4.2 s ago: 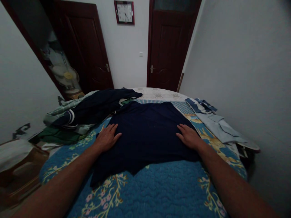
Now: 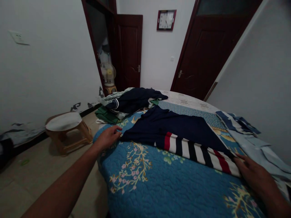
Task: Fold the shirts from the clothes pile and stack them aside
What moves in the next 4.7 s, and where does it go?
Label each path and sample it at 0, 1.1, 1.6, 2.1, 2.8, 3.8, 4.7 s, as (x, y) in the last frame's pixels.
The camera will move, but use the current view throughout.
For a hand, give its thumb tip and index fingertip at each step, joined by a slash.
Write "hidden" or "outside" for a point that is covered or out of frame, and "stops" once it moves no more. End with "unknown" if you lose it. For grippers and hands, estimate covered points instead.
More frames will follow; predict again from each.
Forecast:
navy shirt with red and white stripes: (176, 134) (178, 129) stops
left hand: (122, 132)/(123, 131) (151, 126)/(154, 122) (149, 122)/(149, 120) (148, 124)/(147, 121) (147, 121)/(145, 122) (158, 135)/(159, 125) (151, 126)/(151, 119)
right hand: (235, 158)/(233, 154) (199, 137)/(195, 134) (190, 136)/(189, 137) (224, 150)/(218, 146) (226, 146)/(225, 147) (175, 143)/(173, 134) (171, 145)/(168, 135)

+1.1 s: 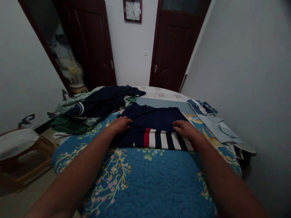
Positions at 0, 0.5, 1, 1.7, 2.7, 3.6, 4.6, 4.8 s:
left hand: (128, 127)/(132, 122) (126, 123)/(126, 121) (125, 125)/(124, 123) (124, 122)/(123, 123) (137, 135)/(137, 125) (127, 127)/(127, 119) (119, 134)/(116, 125) (117, 134)/(113, 126)
right hand: (174, 128)/(171, 126) (167, 128)/(167, 129) (194, 133)/(190, 131) (196, 130)/(196, 131) (154, 138)/(152, 129) (150, 142)/(147, 132) (185, 137)/(187, 129) (188, 137)/(191, 130)

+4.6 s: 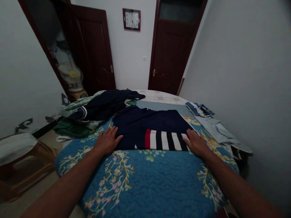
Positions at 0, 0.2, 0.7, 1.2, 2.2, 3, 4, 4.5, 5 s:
left hand: (121, 136)/(118, 128) (119, 137)/(115, 129) (113, 138)/(110, 131) (120, 115)/(120, 113) (123, 104)/(122, 104) (129, 109)/(130, 108) (131, 105)/(132, 103) (130, 103)/(132, 101) (115, 125)/(119, 124)
right hand: (184, 138)/(186, 131) (187, 138)/(190, 131) (189, 135)/(192, 131) unknown

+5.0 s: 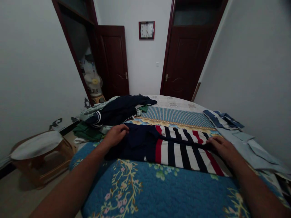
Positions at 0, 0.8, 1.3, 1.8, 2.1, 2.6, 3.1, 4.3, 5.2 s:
left hand: (127, 131)/(130, 131) (129, 123)/(130, 121) (135, 130)/(138, 130) (135, 136)/(136, 137) (138, 128)/(138, 127) (143, 142)/(143, 131) (137, 128)/(136, 126) (144, 135)/(144, 137) (144, 137)/(144, 132)
right hand: (209, 140)/(208, 142) (213, 143)/(209, 140) (214, 142)/(210, 139) (215, 143)/(210, 139) (221, 141)/(216, 139) (205, 134)/(207, 136) (211, 136)/(213, 136) (172, 136)/(169, 134) (173, 140)/(171, 140)

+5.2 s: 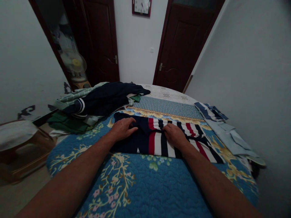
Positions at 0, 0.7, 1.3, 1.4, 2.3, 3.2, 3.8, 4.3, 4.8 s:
left hand: (136, 128)/(136, 123) (136, 129)/(137, 123) (135, 122)/(136, 121) (140, 121)/(139, 118) (129, 117)/(128, 116) (145, 127)/(144, 119) (141, 127)/(134, 117) unknown
right hand: (166, 131)/(163, 131) (166, 133)/(164, 132) (167, 129)/(166, 128) (166, 130)/(165, 129) (147, 123)/(144, 118) (147, 124)/(150, 118) (179, 129)/(181, 123) (193, 128)/(197, 124) (169, 136)/(170, 127)

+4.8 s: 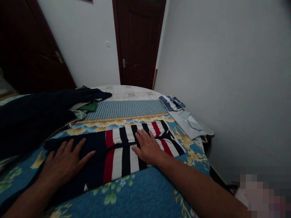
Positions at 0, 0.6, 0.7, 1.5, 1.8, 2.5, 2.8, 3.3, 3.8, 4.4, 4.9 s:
navy shirt with red and white stripes: (114, 153) (114, 153) (114, 153) (114, 153) (114, 153) (114, 153) (114, 153) (111, 156) (107, 160) (96, 161) (93, 162)
left hand: (91, 151)/(84, 140) (93, 151)/(84, 139) (89, 154)/(82, 142) (123, 169)/(121, 149) (93, 167)/(92, 148) (98, 152)/(98, 139) (105, 153)/(105, 142) (105, 152)/(105, 142) (105, 153)/(106, 143) (105, 153)/(105, 143) (105, 156)/(107, 141)
right hand: (132, 148)/(134, 134) (158, 136)/(162, 128) (160, 136)/(164, 129) (159, 136)/(162, 129) (159, 135)/(163, 129) (169, 132)/(172, 132) (168, 132)/(170, 133) (168, 133)/(170, 135) (160, 129)/(157, 128) (130, 140)/(130, 134) (125, 139)/(123, 137)

